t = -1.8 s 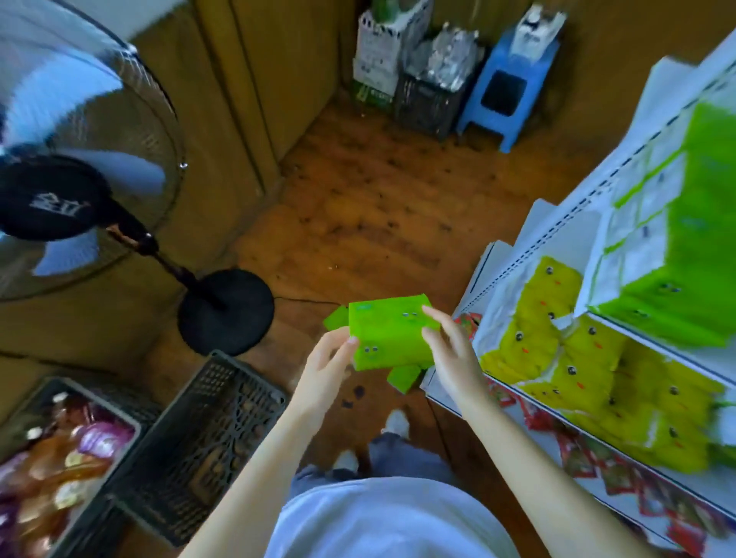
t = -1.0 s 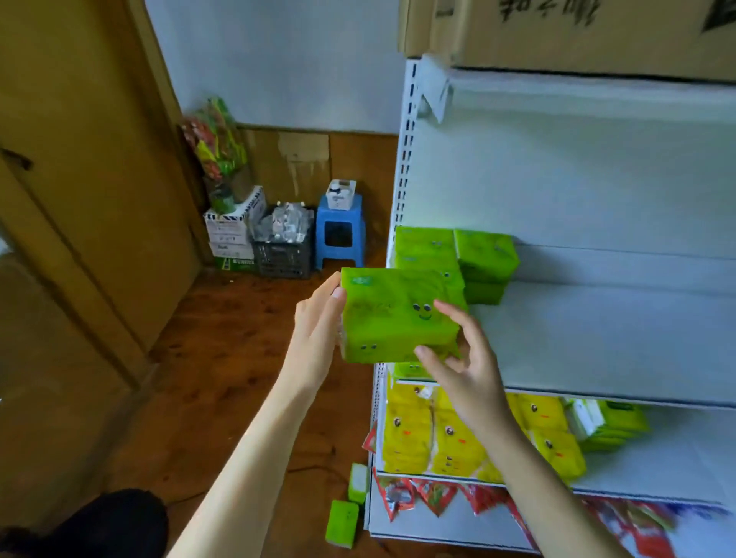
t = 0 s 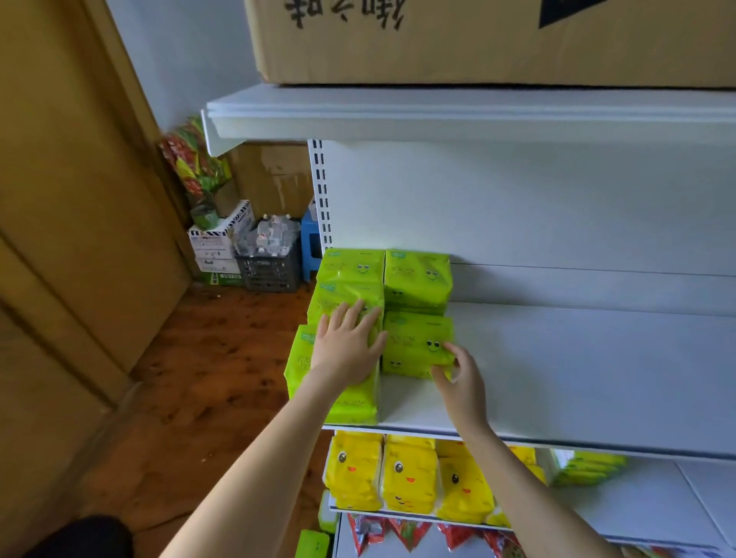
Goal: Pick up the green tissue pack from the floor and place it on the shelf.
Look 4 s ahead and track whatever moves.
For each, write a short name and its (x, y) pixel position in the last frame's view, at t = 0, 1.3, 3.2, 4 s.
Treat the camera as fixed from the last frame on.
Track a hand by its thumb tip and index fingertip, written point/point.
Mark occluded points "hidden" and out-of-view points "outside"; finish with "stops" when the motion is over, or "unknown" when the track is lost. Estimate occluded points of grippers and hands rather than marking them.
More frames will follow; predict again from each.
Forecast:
green tissue pack: (313, 545) (313, 545) outside (76, 480)
left hand: (385, 328)/(378, 299) (156, 445)/(170, 420) outside (50, 487)/(43, 475)
right hand: (433, 367)/(441, 345) (212, 429)/(206, 383) (274, 555)/(277, 549) (90, 476)/(102, 456)

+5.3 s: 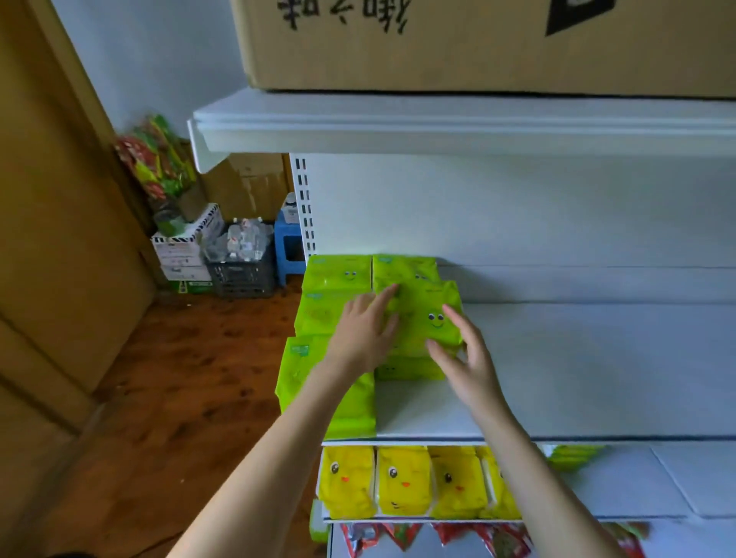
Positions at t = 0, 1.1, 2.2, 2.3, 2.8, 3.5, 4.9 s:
green tissue pack: (207, 553) (207, 553) (207, 553) (207, 553) (208, 546) outside (239, 364)
left hand: (396, 309)/(392, 279) (362, 304)/(353, 272) (120, 546)/(113, 529) outside/(142, 542) outside outside (199, 368)/(189, 325)
right hand: (422, 342)/(438, 307) (429, 335)/(438, 299) (169, 556)/(171, 532) (183, 555)/(184, 533) (213, 555)/(208, 535) outside/(189, 553) (244, 398)/(265, 337)

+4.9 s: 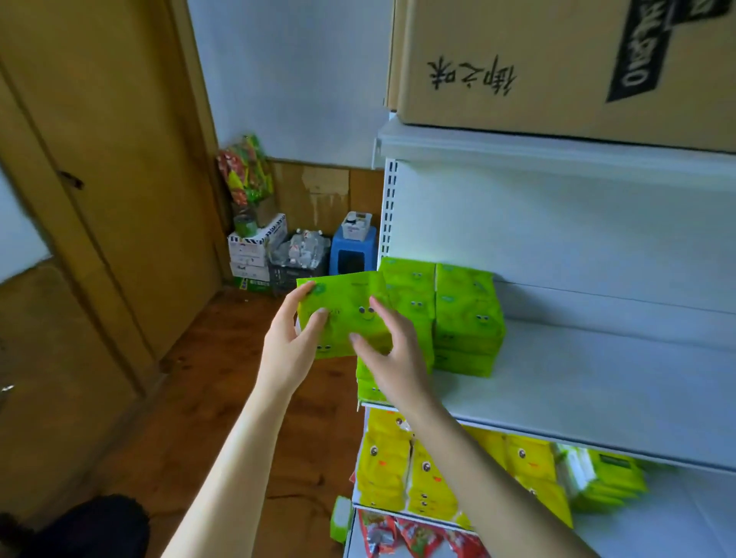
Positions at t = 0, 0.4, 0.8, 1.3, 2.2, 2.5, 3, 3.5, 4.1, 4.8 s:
green tissue pack: (344, 313) (399, 311) (458, 309) (492, 380) (472, 380) (472, 380) (467, 393) stops
left hand: (323, 306)/(318, 276) (381, 301)/(377, 271) (445, 294)/(433, 260) (494, 383)/(482, 354) (430, 354)/(405, 340) (432, 355)/(409, 343) (432, 344)/(409, 319) (295, 346)/(278, 322) (216, 490)/(211, 473) (322, 519)/(319, 508)
right hand: (349, 334)/(366, 295) (401, 330)/(422, 296) (461, 324)/(482, 292) (493, 405)/(510, 379) (468, 400)/(496, 372) (465, 399)/(493, 370) (491, 361)/(502, 336) (302, 383)/(305, 345) (288, 510)/(301, 495) (332, 505)/(341, 488)

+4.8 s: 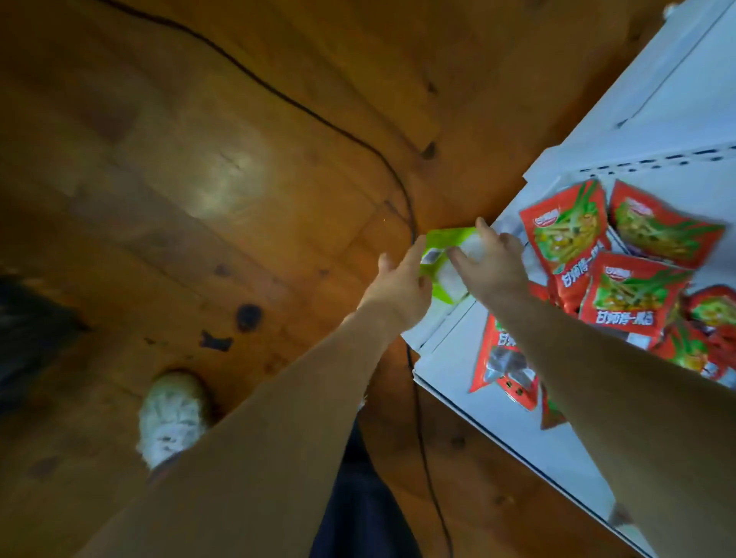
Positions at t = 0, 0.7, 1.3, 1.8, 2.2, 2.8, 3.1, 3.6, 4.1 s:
green tissue pack: (451, 263) (389, 264) hidden hidden hidden hidden hidden hidden hidden
right hand: (448, 244)/(481, 216) (389, 287)/(433, 198) unknown

